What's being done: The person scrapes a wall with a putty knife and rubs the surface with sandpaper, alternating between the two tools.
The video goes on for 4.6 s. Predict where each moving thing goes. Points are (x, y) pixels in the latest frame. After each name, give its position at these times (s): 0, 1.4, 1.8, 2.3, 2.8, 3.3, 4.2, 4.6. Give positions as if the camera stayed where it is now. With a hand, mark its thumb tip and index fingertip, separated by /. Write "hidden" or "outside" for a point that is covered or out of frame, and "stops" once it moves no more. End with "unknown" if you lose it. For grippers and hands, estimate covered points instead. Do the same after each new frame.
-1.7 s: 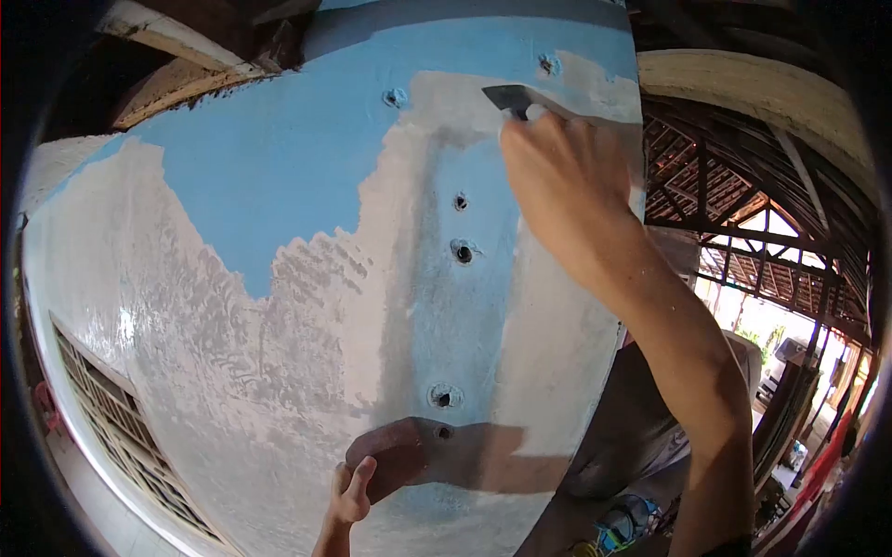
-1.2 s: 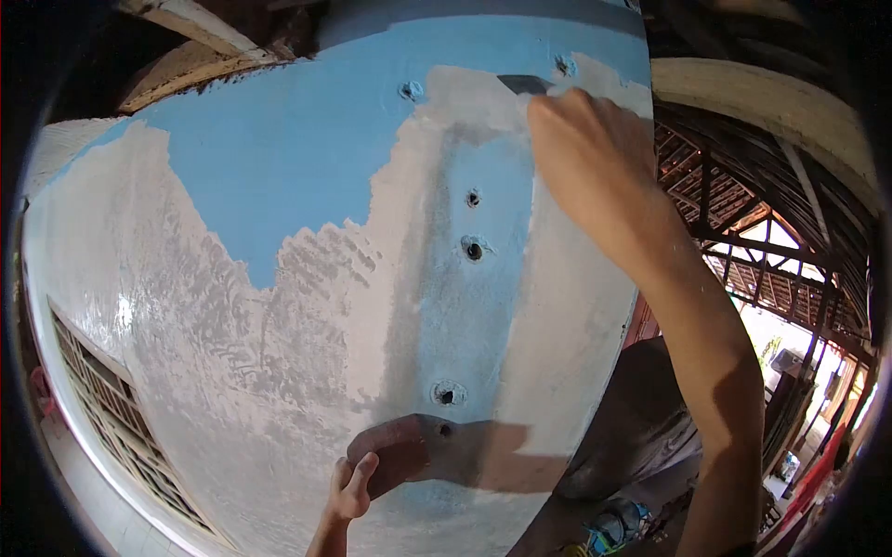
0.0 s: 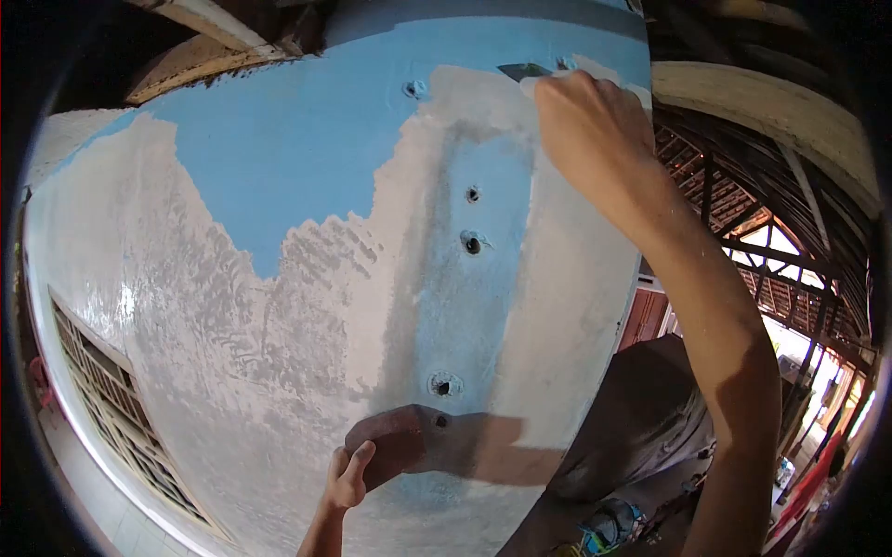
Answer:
metal putty knife: (530, 75) (530, 73) (526, 85) (515, 77) (507, 85) (508, 76) (500, 90) (514, 75)
brown sandpaper sheet: (386, 444) (372, 451) stops
left hand: (366, 441)/(387, 437) (349, 448)/(365, 438) (345, 451)/(352, 440) (347, 445)/(365, 445) stops
right hand: (559, 116)/(554, 115) (558, 126)/(554, 127) (556, 133)/(550, 133) (545, 130)/(539, 133) (538, 138)/(533, 139) (518, 133)/(519, 139) (525, 131)/(524, 136) (536, 140)/(526, 136)

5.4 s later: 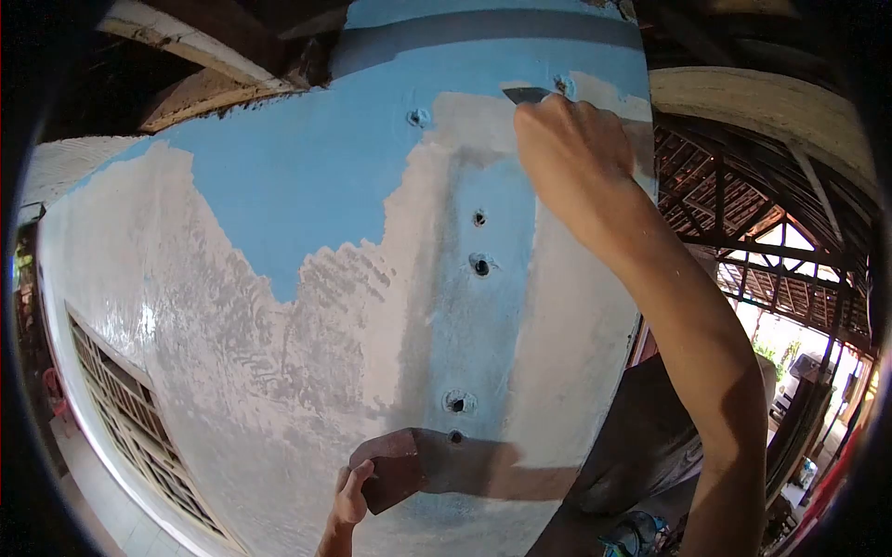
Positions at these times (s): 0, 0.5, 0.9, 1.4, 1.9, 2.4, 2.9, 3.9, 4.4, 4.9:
metal putty knife: (531, 96) (537, 105) (541, 112) (547, 112) (545, 124) (523, 98) (530, 158) hidden hidden hidden
brown sandpaper sheet: (387, 469) (389, 469) (388, 469) (392, 469) (394, 469) (393, 469) (376, 452) hidden hidden hidden
left hand: (368, 475)/(371, 462) (366, 470)/(376, 466) (368, 468)/(380, 464) (373, 473)/(378, 464) (373, 471)/(384, 462) (373, 476)/(378, 464) (345, 452)/(355, 438) unknown
right hand: (547, 147)/(546, 149) (559, 154)/(559, 154) (567, 143)/(566, 148) (571, 147)/(569, 148) (564, 171)/(562, 163) (551, 164)/(549, 164) (551, 211)/(541, 185) unknown

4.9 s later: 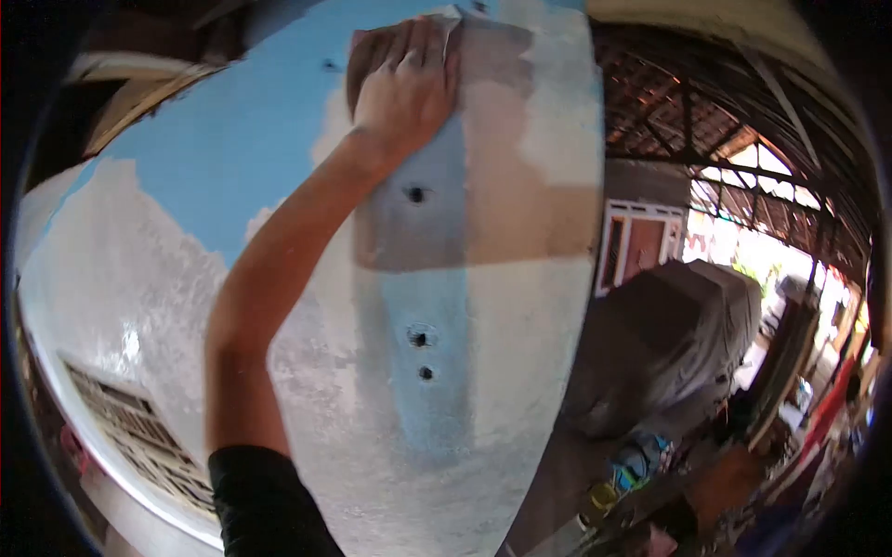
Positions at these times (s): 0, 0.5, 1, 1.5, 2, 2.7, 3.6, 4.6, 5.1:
metal putty knife: hidden outside outside (522, 482) (485, 57) (439, 12) (433, 6) (432, 19) (425, 16)
brown sandpaper sheet: hidden (368, 31) (431, 50) (432, 140) (425, 148) (418, 149) (395, 168) (387, 174) (387, 176)

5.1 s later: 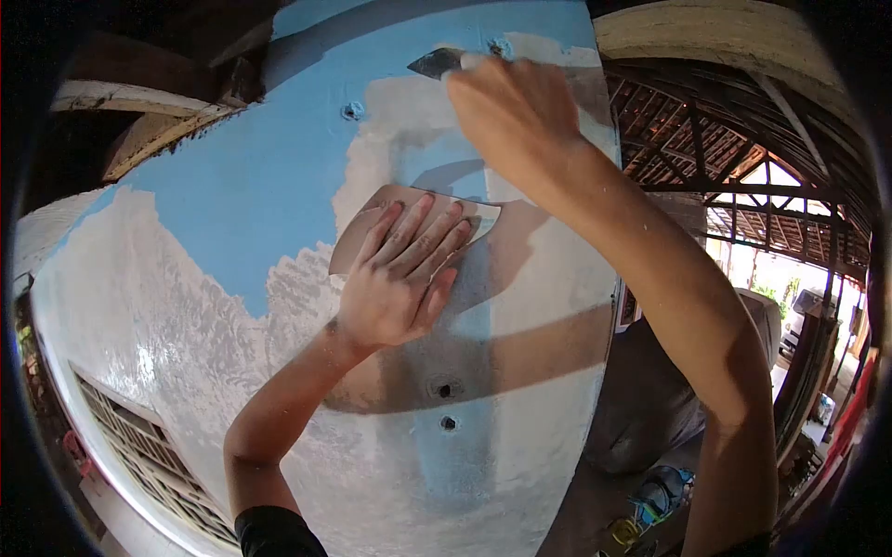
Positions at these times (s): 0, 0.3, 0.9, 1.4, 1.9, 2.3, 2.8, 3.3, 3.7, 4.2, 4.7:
metal putty knife: (443, 64) (425, 54) (437, 69) (431, 59) (446, 61) (461, 68) (481, 78) (499, 82) (484, 64) (478, 59) (468, 44)
brown sandpaper sheet: (410, 231) (410, 231) (395, 240) (393, 241) (389, 246) stops
left hand: (441, 270)/(463, 226) (442, 271)/(462, 227) (427, 282)/(450, 238) (427, 283)/(449, 240) (420, 288)/(444, 247) (422, 287)/(442, 247) (420, 289)/(440, 249) (422, 286)/(444, 247) (426, 287)/(443, 245) unknown
right hand: (477, 104)/(476, 107) (467, 84)/(467, 87) (474, 92)/(479, 95) (477, 80)/(471, 76) (481, 97)/(477, 92) (491, 105)/(494, 100) (516, 108)/(515, 106) (530, 114)/(531, 112) (523, 102)/(521, 101) (516, 102)/(512, 93) (501, 72)/(500, 72)

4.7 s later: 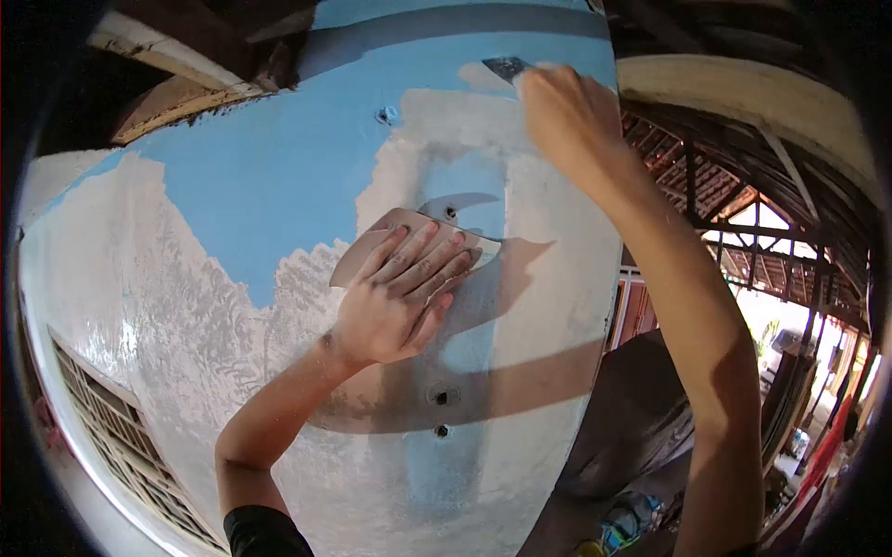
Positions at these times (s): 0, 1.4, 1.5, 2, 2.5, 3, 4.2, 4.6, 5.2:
metal putty knife: (511, 71) (493, 65) (495, 65) (486, 61) (476, 71) (517, 89) (512, 76) (516, 76) (520, 77)
brown sandpaper sheet: (411, 253) (404, 258) (408, 256) (406, 259) (404, 260) (398, 263) (390, 262) stops
left hand: (438, 295)/(462, 256) (435, 302)/(459, 265) (437, 301)/(460, 265) (434, 300)/(455, 270) (429, 302)/(453, 270) (424, 303)/(449, 270) (422, 305)/(444, 267) stops
right hand: (538, 103)/(536, 102) (524, 93)/(522, 93) (526, 95)/(524, 94) (518, 90)/(514, 88) (503, 98)/(505, 100) (532, 130)/(531, 126) (544, 108)/(540, 106) (552, 103)/(548, 100) (554, 99)/(550, 96)

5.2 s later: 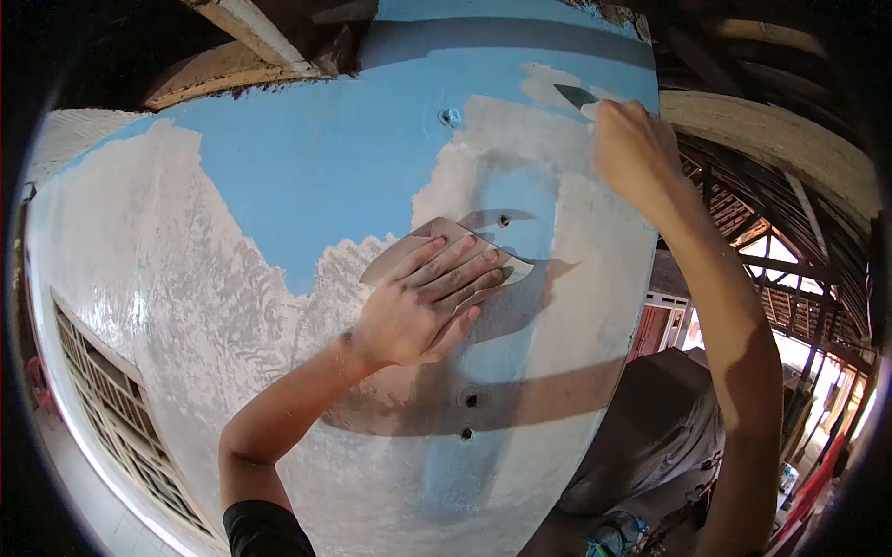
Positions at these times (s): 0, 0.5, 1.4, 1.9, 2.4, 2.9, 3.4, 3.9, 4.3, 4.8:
metal putty knife: (583, 100) (586, 95) (591, 97) (596, 96) (600, 109) (602, 448) hidden hidden hidden hidden
brown sandpaper sheet: (443, 263) (444, 263) (442, 262) (443, 262) (448, 263) (518, 202) (577, 127) (588, 148) (602, 172) (607, 287)
left hand: (469, 309)/(495, 273) (469, 307)/(494, 274) (468, 310)/(492, 273) (471, 309)/(494, 274) (470, 307)/(495, 277) (554, 234)/(562, 192) (616, 145)/(607, 115) (622, 154)/(614, 121) (628, 175)/(629, 143) (623, 320)/(647, 285)
right hand: (613, 126)/(608, 121) (614, 116)/(608, 106) (620, 125)/(611, 110) (624, 127)/(617, 119) (627, 147)/(621, 139) (593, 470)/(605, 450) (635, 488)/(642, 481) (661, 467)/(666, 463) (662, 472)/(667, 469) (629, 514)/(633, 512)

